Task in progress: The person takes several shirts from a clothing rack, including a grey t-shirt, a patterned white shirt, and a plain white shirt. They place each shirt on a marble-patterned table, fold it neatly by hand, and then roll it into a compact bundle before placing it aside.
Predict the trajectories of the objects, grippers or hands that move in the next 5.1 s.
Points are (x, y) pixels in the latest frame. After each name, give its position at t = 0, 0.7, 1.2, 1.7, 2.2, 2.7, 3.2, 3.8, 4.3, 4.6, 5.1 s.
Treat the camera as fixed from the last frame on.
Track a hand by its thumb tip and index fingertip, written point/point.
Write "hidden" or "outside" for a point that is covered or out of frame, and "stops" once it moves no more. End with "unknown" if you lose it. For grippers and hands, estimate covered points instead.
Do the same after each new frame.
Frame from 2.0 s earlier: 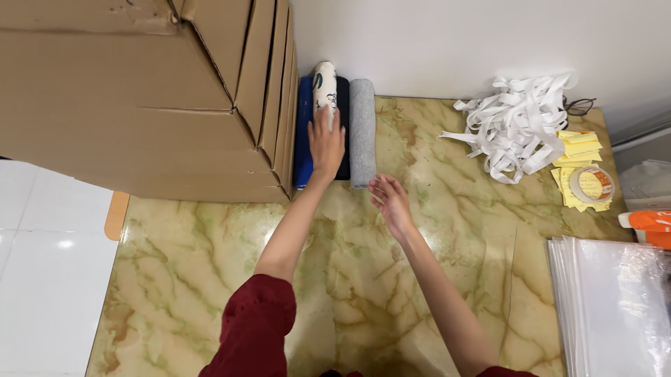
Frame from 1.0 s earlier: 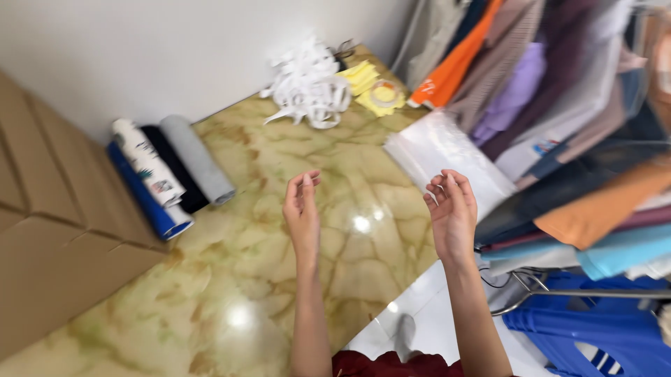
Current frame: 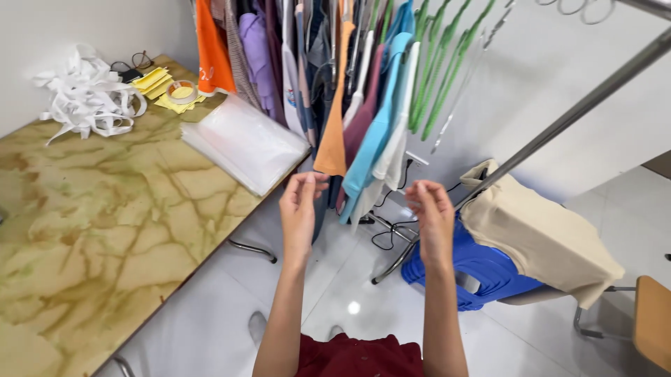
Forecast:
plain white t-shirt: (392, 147) (399, 142) (410, 129) (418, 136) (412, 154) (404, 188) (380, 225) (312, 229) (278, 249) (271, 269) (212, 313)
left hand: (309, 175)/(322, 177) (386, 156)/(395, 160) (410, 103)/(412, 92) (444, 85)/(426, 79) (428, 130)/(421, 124) (401, 165)/(394, 166) (344, 160)/(342, 166) (303, 184)/(286, 183) (274, 231)/(264, 205) (236, 259)/(230, 240) (91, 325)/(96, 322)
right hand: (421, 186)/(417, 183) (398, 119)/(411, 106) (416, 118)/(424, 122) (440, 136)/(445, 130) (425, 160)/(429, 158) (418, 191)/(411, 186) (430, 183)/(415, 175) (310, 204)/(309, 196) (265, 221)/(253, 218) (276, 207)/(265, 200) (243, 238)/(240, 239)

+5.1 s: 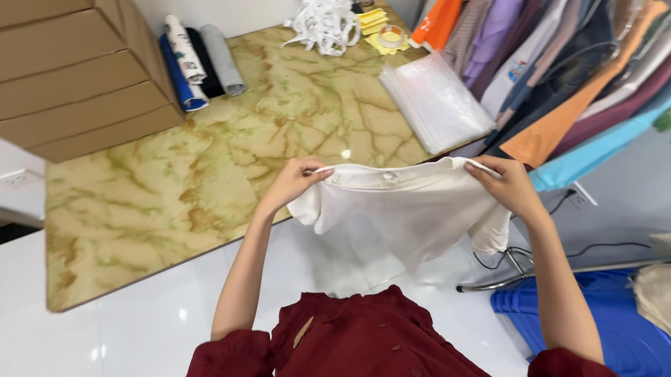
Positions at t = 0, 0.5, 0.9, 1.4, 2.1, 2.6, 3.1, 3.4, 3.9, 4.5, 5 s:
plain white t-shirt: (398, 215) (368, 206) (374, 218) (374, 216) (368, 211) (361, 226) (372, 217) (373, 205) (364, 201) (356, 221) (378, 225)
left hand: (333, 174)/(334, 174) (311, 175)/(300, 176) (318, 196)/(322, 187) (319, 176)/(311, 169) (313, 179)/(315, 184) (313, 162)/(303, 173) (313, 179)/(294, 174) (296, 168)/(287, 166) (298, 141)/(308, 151) (372, 170)/(372, 186) (389, 181)/(386, 148)
right hand: (469, 165)/(462, 165) (444, 151)/(441, 149) (459, 148)/(457, 150) (474, 153)/(471, 159) (458, 163)/(460, 171) (448, 172)/(452, 183) (455, 150)/(455, 152) (454, 147)/(455, 150) (443, 150)/(440, 155) (375, 183)/(360, 182) (374, 201)/(376, 190)

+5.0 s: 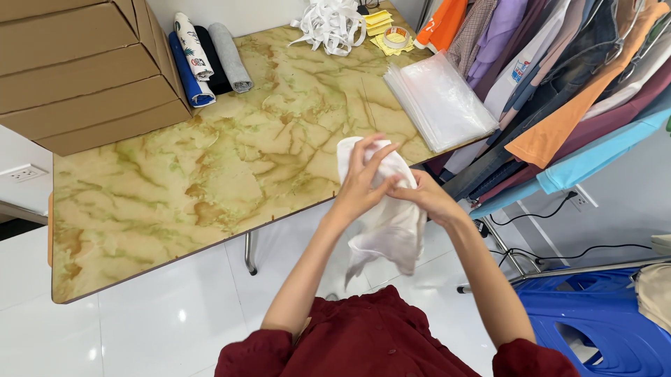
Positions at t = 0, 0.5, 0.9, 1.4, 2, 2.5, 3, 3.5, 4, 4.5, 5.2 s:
plain white t-shirt: (388, 218) (370, 221) (348, 201) (336, 195) (313, 162) (310, 161) (301, 146) (295, 154) (302, 160) (303, 157) (304, 163)
left hand: (400, 174)/(397, 141) (394, 185)/(375, 177) (357, 166)/(341, 159) (296, 158)/(288, 148) (277, 109)/(272, 100) (267, 102)/(262, 96) (294, 120)/(281, 116) (276, 142)/(268, 133) (256, 133)/(244, 123) (258, 105)/(255, 113) (263, 143)/(260, 135)
right hand: (383, 195)/(385, 184) (394, 206)/(390, 190) (407, 180)/(404, 181) (385, 173)/(399, 172) (364, 124)/(368, 125) (341, 110)/(346, 110) (330, 120)/(341, 107) (296, 132)/(296, 115) (314, 118)/(320, 102) (314, 113)/(317, 110) (315, 125)/(314, 119)

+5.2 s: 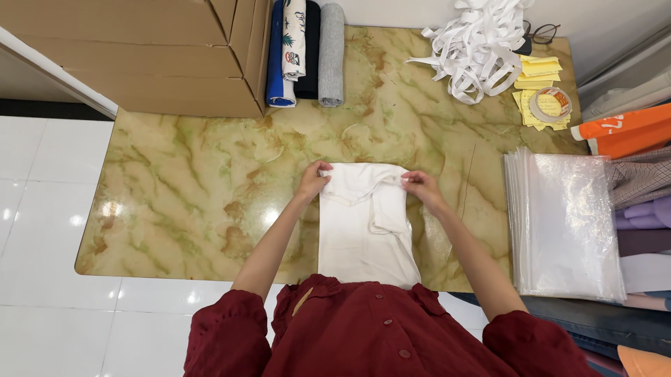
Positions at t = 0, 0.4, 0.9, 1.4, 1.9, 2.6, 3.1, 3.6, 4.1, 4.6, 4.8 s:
left hand: (330, 177)/(332, 166) (332, 189)/(332, 164) (332, 189)/(333, 188) (351, 196)/(338, 185) (364, 205)/(360, 171) (367, 187)/(365, 175) (353, 182)/(356, 175) (355, 199)/(352, 179) (363, 201)/(355, 180) (349, 189)/(350, 176) (352, 187)/(349, 186)
right hand: (399, 185)/(401, 175) (394, 193)/(391, 171) (395, 196)/(395, 189) (378, 194)/(394, 185) (375, 189)/(377, 192) (373, 197)/(372, 182) (378, 187)/(382, 179) (373, 194)/(369, 177) (370, 201)/(370, 182) (372, 191)/(373, 177) (371, 202)/(371, 179)

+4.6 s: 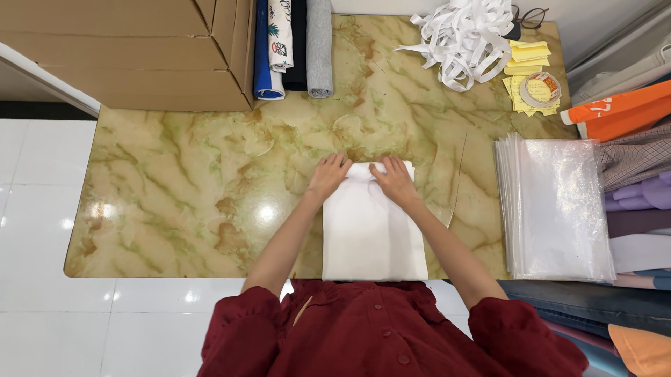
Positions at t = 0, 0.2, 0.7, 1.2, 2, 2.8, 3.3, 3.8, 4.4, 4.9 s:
left hand: (346, 178)/(347, 165) (350, 176)/(347, 175) (362, 186)/(355, 168) (360, 196)/(357, 177) (338, 192)/(332, 187) (344, 178)/(349, 155) (356, 186)/(355, 164) (357, 180)/(358, 174) (354, 189)/(354, 171) (343, 183)/(346, 166)
right hand: (370, 179)/(370, 166) (369, 190)/(368, 168) (363, 190)/(359, 173) (381, 205)/(372, 177) (393, 194)/(378, 168) (383, 181)/(366, 156) (385, 186)/(367, 163) (375, 198)/(367, 172) (381, 199)/(371, 171) (389, 189)/(380, 161)

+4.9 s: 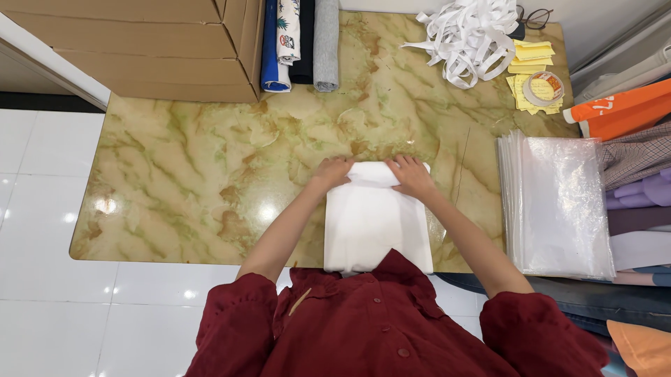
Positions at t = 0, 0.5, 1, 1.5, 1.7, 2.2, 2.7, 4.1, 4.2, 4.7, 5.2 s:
plain white t-shirt: (376, 212) (379, 211) (378, 208) (381, 208) (380, 209) (381, 207) (372, 195) (375, 192) (375, 192) (378, 192) (380, 190)
left hand: (349, 181)/(352, 164) (343, 184)/(351, 168) (340, 171)/(345, 163) (356, 175)/(356, 169) (357, 188)/(356, 170) (366, 195)/(359, 176) (354, 167)/(346, 140) (380, 158)/(380, 149) (379, 159)/(380, 150) (370, 176)/(366, 154) (356, 180)/(322, 157)
right hand: (394, 188)/(385, 160) (393, 192)/(381, 165) (392, 185)/(379, 161) (383, 189)/(378, 163) (382, 191)/(378, 168) (382, 191)/(376, 172) (392, 176)/(390, 148) (384, 174)/(386, 152) (386, 176)/(386, 151) (383, 176)/(377, 154) (390, 181)/(384, 155)

